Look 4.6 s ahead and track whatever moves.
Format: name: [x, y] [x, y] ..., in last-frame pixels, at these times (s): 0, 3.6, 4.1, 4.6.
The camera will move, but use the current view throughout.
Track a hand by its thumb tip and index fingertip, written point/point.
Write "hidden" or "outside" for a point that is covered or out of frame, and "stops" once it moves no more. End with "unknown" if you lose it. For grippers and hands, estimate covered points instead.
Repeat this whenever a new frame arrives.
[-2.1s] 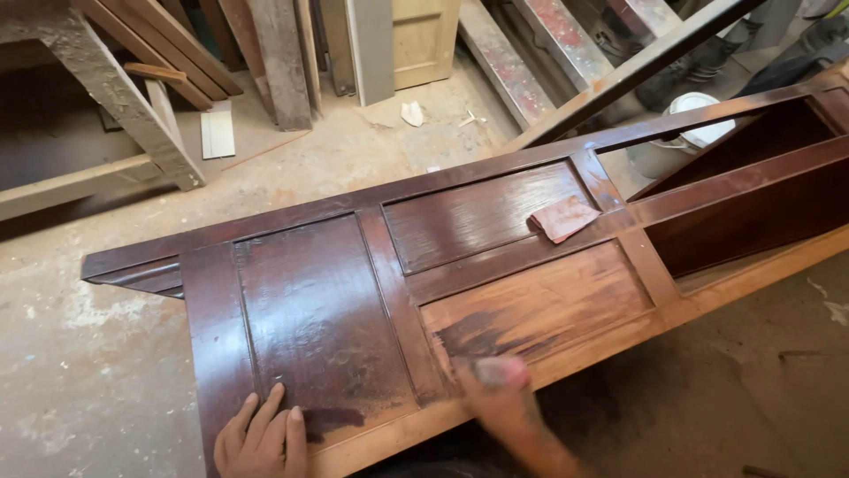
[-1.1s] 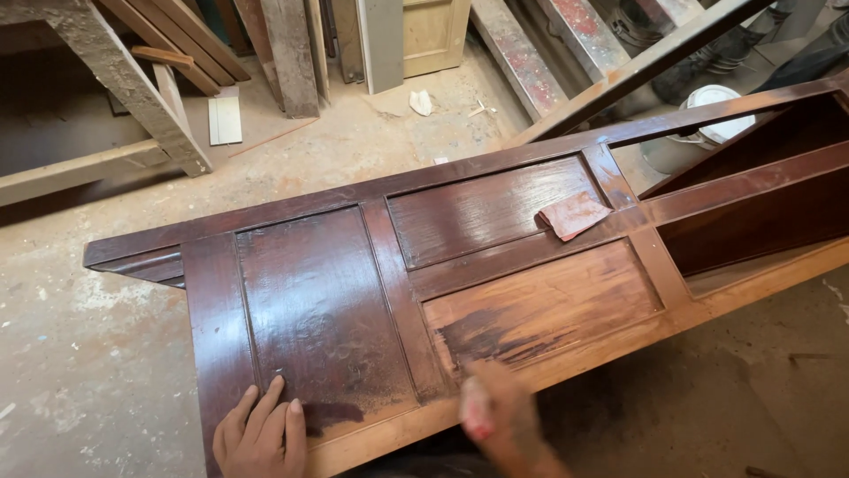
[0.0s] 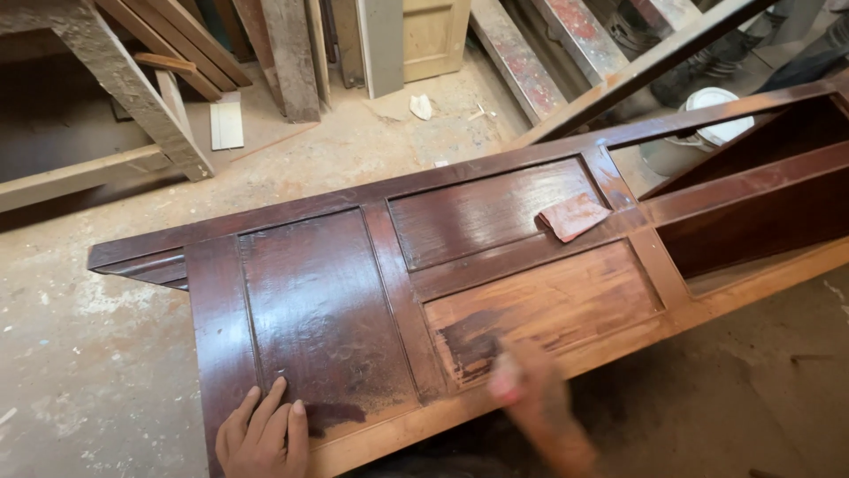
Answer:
red-handled metal scraper: [503, 376] [606, 321] [572, 337] [506, 380]
right hand: [512, 375]/[510, 362] [567, 322]/[569, 339] [548, 327]/[561, 348] [492, 365]/[491, 373]

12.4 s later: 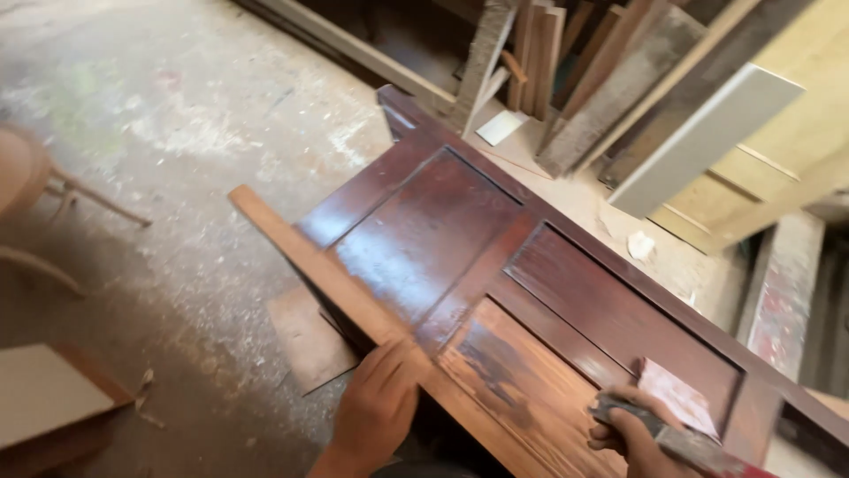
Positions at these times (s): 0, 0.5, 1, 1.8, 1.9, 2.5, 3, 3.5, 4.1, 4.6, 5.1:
red-handled metal scraper: [677, 441] [636, 476] outside outside [525, 459] [477, 433] [477, 423] [441, 389] [501, 430] [529, 443] [561, 464]
left hand: [408, 377]/[417, 361] [595, 450]/[585, 402] [463, 340]/[468, 335] [349, 229]/[350, 218] [339, 210]/[335, 195] [349, 216]/[328, 222] [352, 212]/[331, 217] [349, 211]/[326, 221] [350, 209]/[328, 218] stops

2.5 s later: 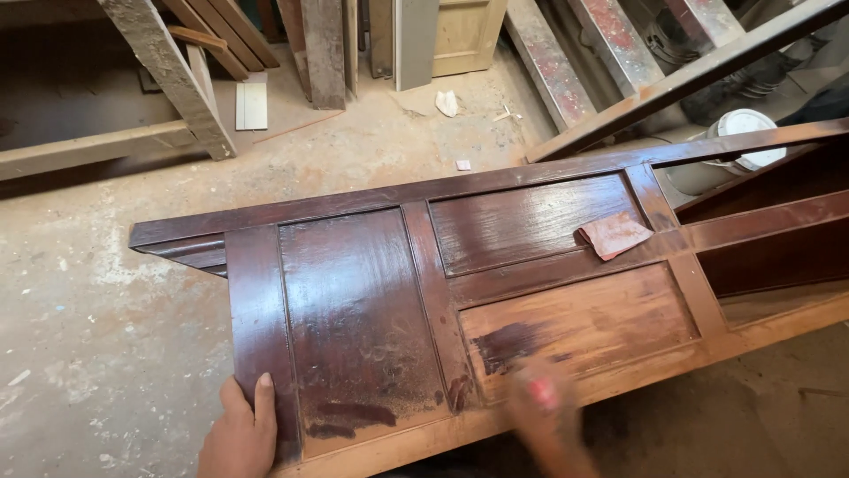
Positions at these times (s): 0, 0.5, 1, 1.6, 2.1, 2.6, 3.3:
red-handled metal scraper: [536, 388] [528, 381] [491, 398] [542, 363] [565, 352] [592, 340] [565, 345]
right hand: [525, 374]/[521, 388] [511, 371]/[501, 369] [479, 390]/[481, 402] [508, 364]/[511, 365] [547, 353]/[551, 359] [544, 338]/[555, 353] [549, 352]/[561, 359]

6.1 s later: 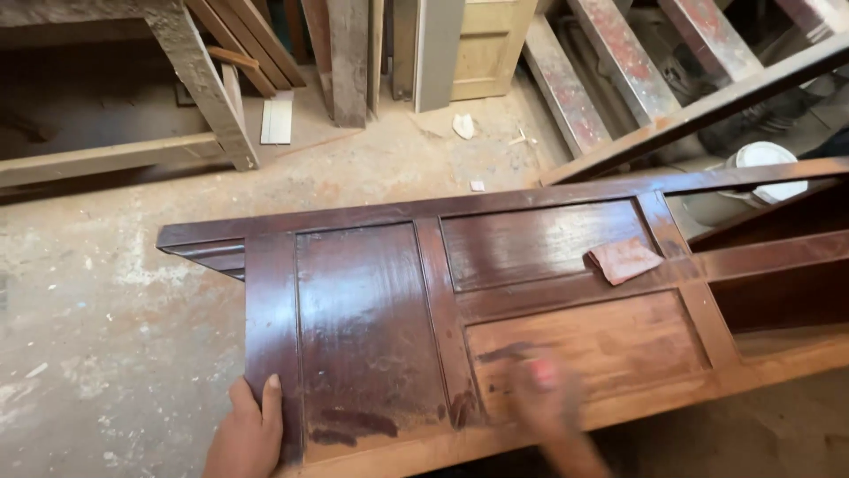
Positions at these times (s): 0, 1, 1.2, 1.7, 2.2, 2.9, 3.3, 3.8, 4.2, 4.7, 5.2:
red-handled metal scraper: [536, 366] [521, 357] [591, 334] [608, 333] [608, 329] [540, 367] [603, 343] [532, 363] [533, 367] [567, 364] [579, 354]
left hand: [272, 378]/[255, 405] [276, 374]/[259, 391] [274, 373]/[256, 395] [276, 376]/[258, 400] [274, 372]/[258, 397] [276, 377]/[256, 393] [275, 376]/[251, 387] [280, 371]/[260, 386] [280, 371]/[262, 388] [275, 373]/[254, 383] [266, 373]/[247, 388]
right hand: [529, 361]/[530, 363] [499, 357]/[503, 357] [569, 338]/[577, 335] [561, 336]/[573, 350] [563, 334]/[575, 347] [556, 364]/[547, 366] [564, 355]/[569, 363] [513, 353]/[516, 355] [504, 361]/[512, 377] [528, 360]/[582, 360] [537, 352]/[583, 349]

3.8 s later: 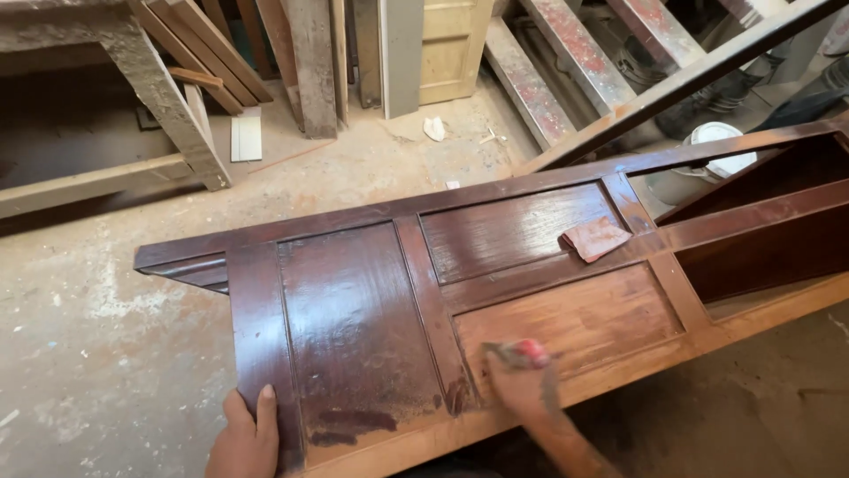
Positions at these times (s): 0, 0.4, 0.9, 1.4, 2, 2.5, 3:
red-handled metal scraper: [517, 353] [519, 358] [550, 350] [561, 340] [576, 349] [548, 366] [509, 375]
right hand: [498, 346]/[501, 348] [490, 354]/[499, 369] [513, 351]/[564, 345] [521, 342]/[564, 334] [561, 344]/[558, 348] [524, 356]/[532, 368] [491, 368]/[494, 375]

